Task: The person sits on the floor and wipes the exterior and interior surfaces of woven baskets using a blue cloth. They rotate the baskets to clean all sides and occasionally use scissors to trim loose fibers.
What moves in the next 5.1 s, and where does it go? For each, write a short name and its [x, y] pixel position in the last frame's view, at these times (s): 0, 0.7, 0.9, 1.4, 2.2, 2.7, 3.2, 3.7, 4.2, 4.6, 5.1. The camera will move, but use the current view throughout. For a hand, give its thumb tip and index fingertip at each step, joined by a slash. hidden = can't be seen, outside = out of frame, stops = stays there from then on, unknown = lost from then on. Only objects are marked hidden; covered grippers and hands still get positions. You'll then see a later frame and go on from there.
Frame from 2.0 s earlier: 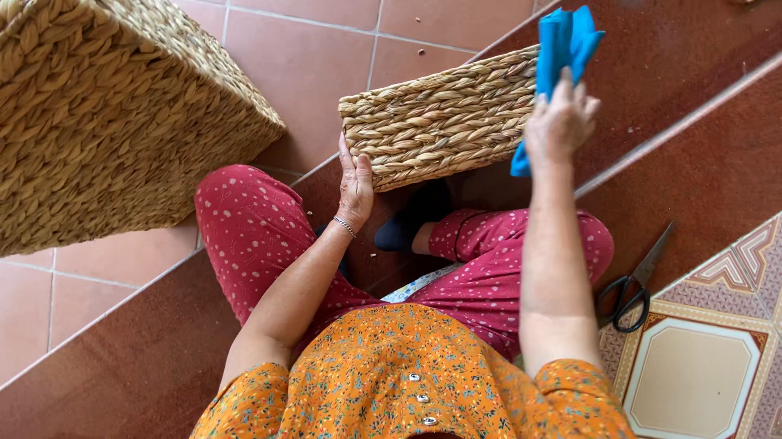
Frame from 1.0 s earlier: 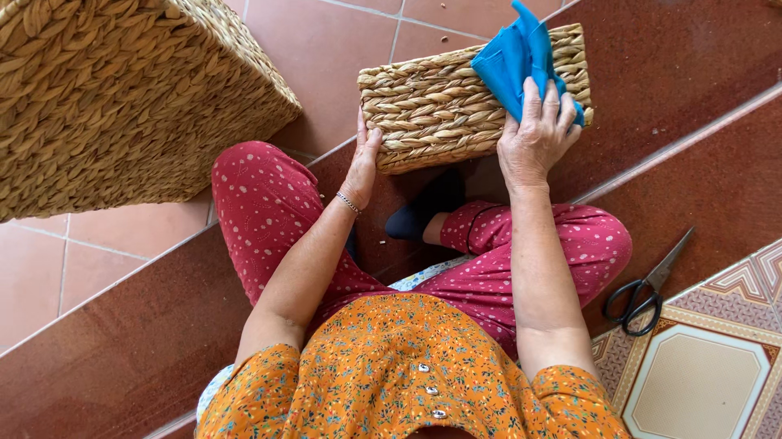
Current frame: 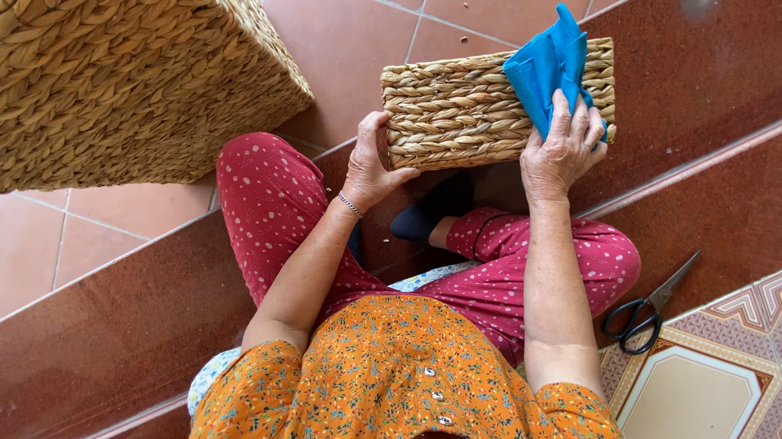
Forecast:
blue cloth: [552, 73] [554, 73] [551, 73] [547, 61] [523, 61] [586, 71] [386, 130] [534, 65] [538, 70] [398, 115] [626, 93]
left hand: [417, 173]/[386, 113] [415, 172]/[388, 115] [414, 176]/[382, 103] [414, 169]/[387, 92] [412, 174]/[386, 107] [423, 172]/[385, 99] [410, 168]/[402, 116] [426, 170]/[388, 100] [421, 171]/[380, 99] stops
right hand: [540, 125]/[560, 93] [542, 127]/[561, 93] [540, 127]/[561, 93] [521, 114]/[538, 80] [516, 122]/[523, 99] [581, 116]/[582, 87] [427, 159]/[416, 134] [536, 121]/[532, 99] [557, 118]/[549, 98] [438, 155]/[426, 137] [612, 114]/[628, 90]

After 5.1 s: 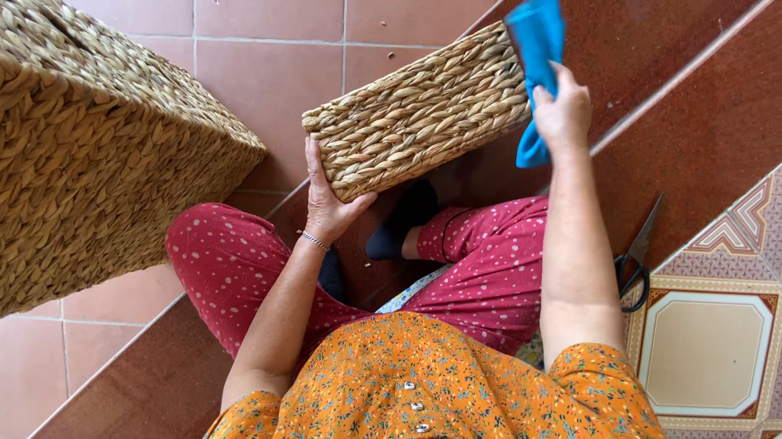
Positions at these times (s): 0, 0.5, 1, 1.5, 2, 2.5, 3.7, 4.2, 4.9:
small woven basket: [419, 112] [414, 109] [419, 127] [382, 141] [379, 129] [368, 140] [362, 121] [387, 119] [409, 133]
blue cloth: [538, 67] [554, 69] [331, 126] [470, 70] [305, 134] [239, 176] [520, 115] [461, 147] [415, 75]
left hand: [372, 195]/[307, 140] [332, 176]/[296, 143] [320, 129]/[317, 107] [296, 114]/[297, 111] [277, 127]/[288, 128] [273, 120]/[284, 127] [250, 102]/[263, 116] [290, 97]/[302, 98] [322, 138]/[336, 152]
right hand: [532, 90]/[539, 64] [542, 96]/[543, 84] [379, 184]/[367, 143] [459, 107]/[470, 72] [374, 168]/[345, 141] [300, 202]/[273, 177] [504, 131]/[506, 117] [449, 157]/[452, 146] [420, 144]/[435, 104]

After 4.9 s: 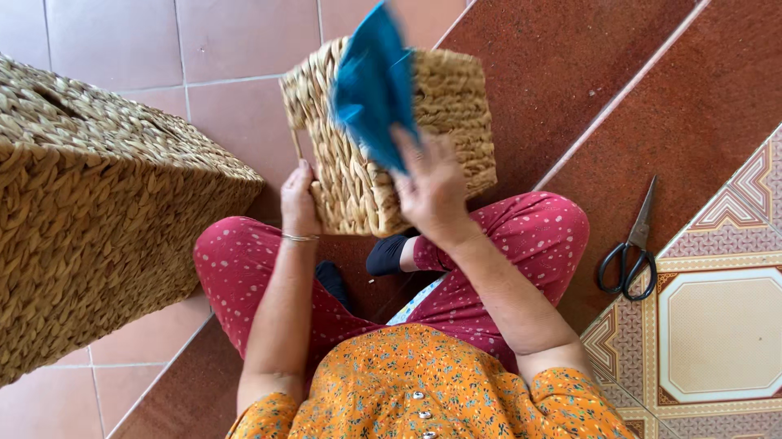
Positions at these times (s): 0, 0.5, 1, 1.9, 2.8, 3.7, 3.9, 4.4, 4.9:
small woven basket: [391, 140] [388, 157] [395, 150] [384, 154] [388, 150] [400, 163] [407, 158] [413, 117] [424, 113]
blue cloth: [374, 91] [472, 104] [273, 201] [354, 108] [493, 106] [482, 83] [513, 70] [545, 78] [300, 166]
left hand: [302, 160]/[319, 171] [300, 193]/[330, 180] [307, 202]/[323, 182] [297, 187]/[310, 171] [313, 180]/[316, 169] [332, 189]/[315, 175] [347, 202]/[308, 164] [369, 217]/[318, 164] [371, 209]/[339, 171]
right hand: [392, 161]/[399, 119] [465, 140]/[472, 110] [333, 209]/[309, 195] [398, 140]/[381, 126] [477, 142]/[489, 117] [480, 102]/[492, 87] [506, 80]/[506, 72] [544, 89]/[546, 79] [360, 180]/[338, 165]

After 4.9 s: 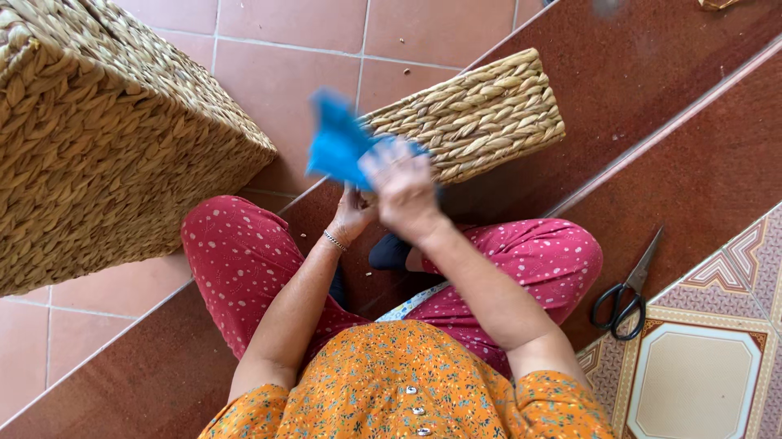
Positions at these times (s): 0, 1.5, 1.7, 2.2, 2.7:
small woven basket: [458, 124] [453, 125] [441, 132] [424, 149] [393, 91]
blue cloth: [345, 146] [356, 175] [437, 102] [497, 83] [388, 122]
left hand: [389, 205]/[366, 163] [388, 201]/[382, 168] [358, 169]/[339, 149] [382, 149]/[374, 160] [370, 137]/[368, 142]
right hand: [398, 171]/[381, 153] [401, 191]/[379, 171] [487, 125]/[456, 103] [492, 119]/[506, 93] [406, 142]/[388, 118]

